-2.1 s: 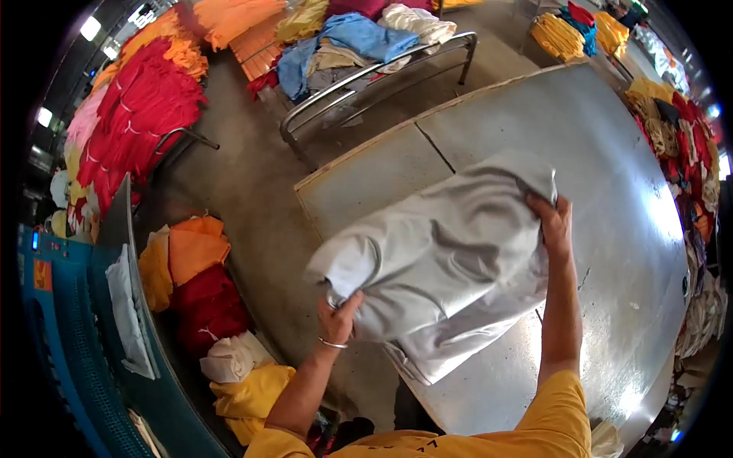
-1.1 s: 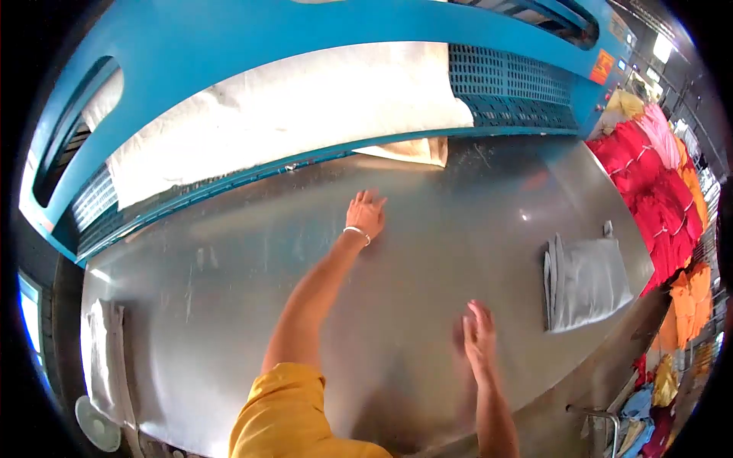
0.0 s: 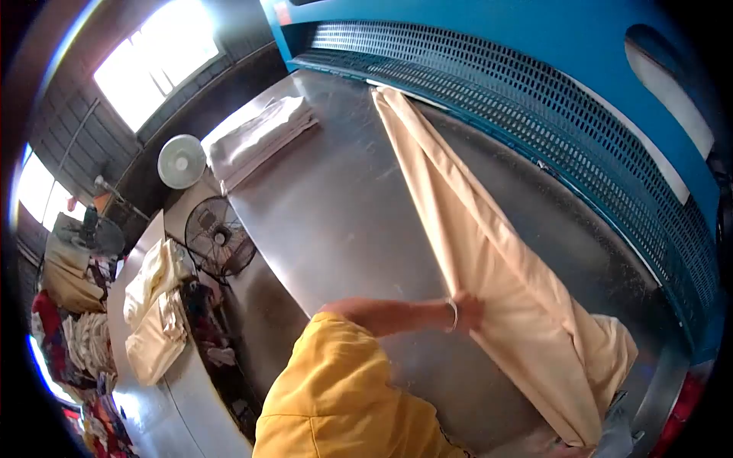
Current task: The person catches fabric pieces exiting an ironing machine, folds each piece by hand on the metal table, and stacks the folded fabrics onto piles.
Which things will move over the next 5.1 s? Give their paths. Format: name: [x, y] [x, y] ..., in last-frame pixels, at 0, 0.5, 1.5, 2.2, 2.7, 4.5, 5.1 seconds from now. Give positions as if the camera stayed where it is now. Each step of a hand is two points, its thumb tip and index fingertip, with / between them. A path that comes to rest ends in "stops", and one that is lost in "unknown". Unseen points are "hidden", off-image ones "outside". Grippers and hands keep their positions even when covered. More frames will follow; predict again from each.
peach satin fabric: [510, 286] [444, 297] [371, 228] [366, 227] [327, 192] [260, 162] [260, 162]
cream satin fabric: hidden [405, 95] [405, 95] [405, 95] [405, 95] [466, 202] [444, 246]
left hand: [475, 314]/[476, 312] [363, 255]/[364, 239] [303, 169]/[296, 170] [338, 275]/[341, 279] [267, 142]/[268, 128] [342, 176]/[350, 172] [336, 190]/[326, 174]
right hand: [581, 433]/[592, 436] [594, 448]/[611, 449] [440, 318]/[456, 311] [398, 220]/[403, 213] [342, 191]/[352, 192] [560, 328]/[575, 327] [406, 291]/[418, 274]

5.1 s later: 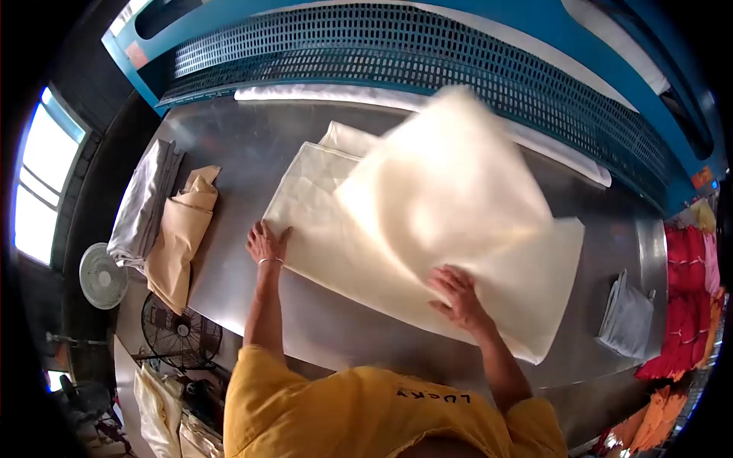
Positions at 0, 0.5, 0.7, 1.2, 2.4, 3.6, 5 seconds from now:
cream satin fabric: [429, 235] [438, 239] [419, 243] [337, 263] [168, 220] [174, 239] [174, 239]
white satin fabric: [412, 101] [412, 101] [412, 101] [412, 101] [412, 101] [399, 202] [452, 216]
left hand: [286, 232]/[265, 219] [428, 299]/[433, 274] [461, 339]/[441, 304] [311, 315]/[306, 312] [188, 191]/[182, 180] [254, 227]/[259, 222] [423, 306]/[417, 312]
right hand: [433, 304]/[435, 282] [529, 303]/[531, 297] [483, 248]/[480, 234] [389, 216]/[392, 207] [325, 162]/[332, 150] [549, 276]/[547, 273] [446, 255]/[442, 240]

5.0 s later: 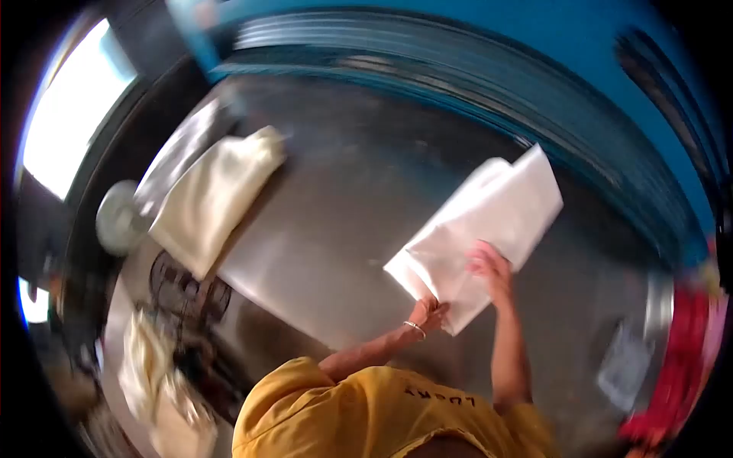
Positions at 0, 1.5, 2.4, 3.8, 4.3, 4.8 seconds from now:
white satin fabric: [481, 235] [217, 191] stops
cream satin fabric: hidden hidden [447, 187] [439, 253] [456, 256] [391, 241]
left hand: [447, 307]/[439, 312] [446, 126]/[449, 115] [327, 189]/[343, 177] [326, 181]/[327, 183] [456, 349]/[455, 330] [342, 252]/[342, 246]
right hand: [480, 259]/[478, 245] [516, 237]/[524, 236] [552, 249]/[543, 251] [532, 319]/[532, 317] [503, 262]/[497, 249] [424, 178]/[432, 169]

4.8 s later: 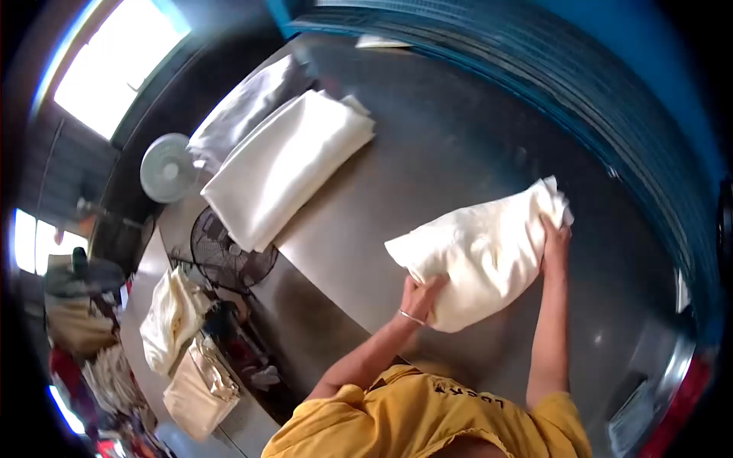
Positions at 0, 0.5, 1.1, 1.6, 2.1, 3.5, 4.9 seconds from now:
cream satin fabric: [481, 258] [281, 153] [280, 161] stops
large cream satin fabric: hidden hidden hidden [553, 121] [559, 219] [545, 273] [293, 398]
left hand: [442, 273]/[440, 263] [221, 198]/[210, 195] [554, 121]/[552, 111] [551, 135]/[552, 130] [389, 179]/[393, 163] [436, 170]/[432, 175] [276, 421]/[279, 410]
right hand: [544, 210]/[549, 199] [338, 121]/[346, 114] [600, 278]/[605, 277] [603, 278]/[608, 276] [628, 320]/[621, 314] [565, 423]/[575, 426] [348, 393]/[348, 356]

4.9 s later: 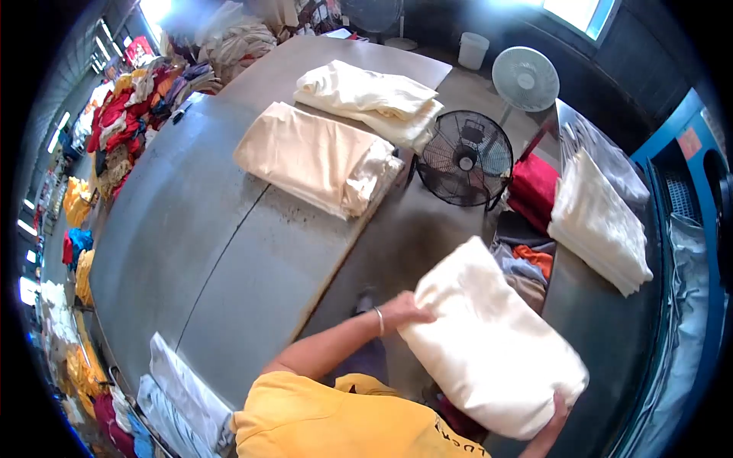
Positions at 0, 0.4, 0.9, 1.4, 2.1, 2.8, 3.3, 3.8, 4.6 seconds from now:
large cream satin fabric: [493, 340] [399, 81] [364, 98] [379, 102] stops
peach satin fabric: hidden hidden hidden hidden hidden [628, 421] [572, 418] outside [557, 452]
left hand: [433, 322]/[435, 315] [337, 63]/[339, 63] [352, 112]/[351, 102] [510, 180]/[521, 177] [620, 412]/[628, 410] [623, 417]/[625, 415] [594, 320]/[595, 325] [595, 394]/[600, 393] [598, 343]/[599, 335]
right hand: [561, 395]/[567, 374] [476, 86]/[477, 85] [408, 126]/[409, 126] [556, 336]/[559, 333] outside outside outside unknown

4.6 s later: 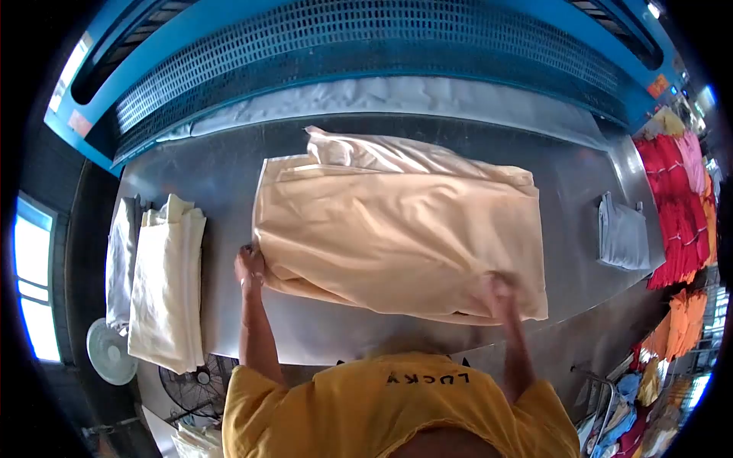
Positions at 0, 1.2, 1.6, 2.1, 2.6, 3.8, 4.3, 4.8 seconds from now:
peach satin fabric: [399, 235] [251, 285] [144, 303] [172, 289] [259, 388] outside hidden hidden
silver-grey satin fabric: [395, 97] [395, 97] [395, 97] [395, 97] [395, 97] [395, 97] [395, 97] [461, 104]
left hand: [256, 247]/[250, 246] [235, 338]/[238, 329] [149, 346]/[144, 352] [157, 349]/[162, 343] [257, 438]/[253, 428] outside [331, 321]/[330, 308] [372, 135]/[372, 119]
right hand: [493, 280]/[494, 271] [269, 197]/[268, 177] [153, 236]/[154, 226] [183, 185]/[187, 184] [201, 291]/[207, 288] outside [431, 280]/[434, 273] [498, 249]/[506, 241]

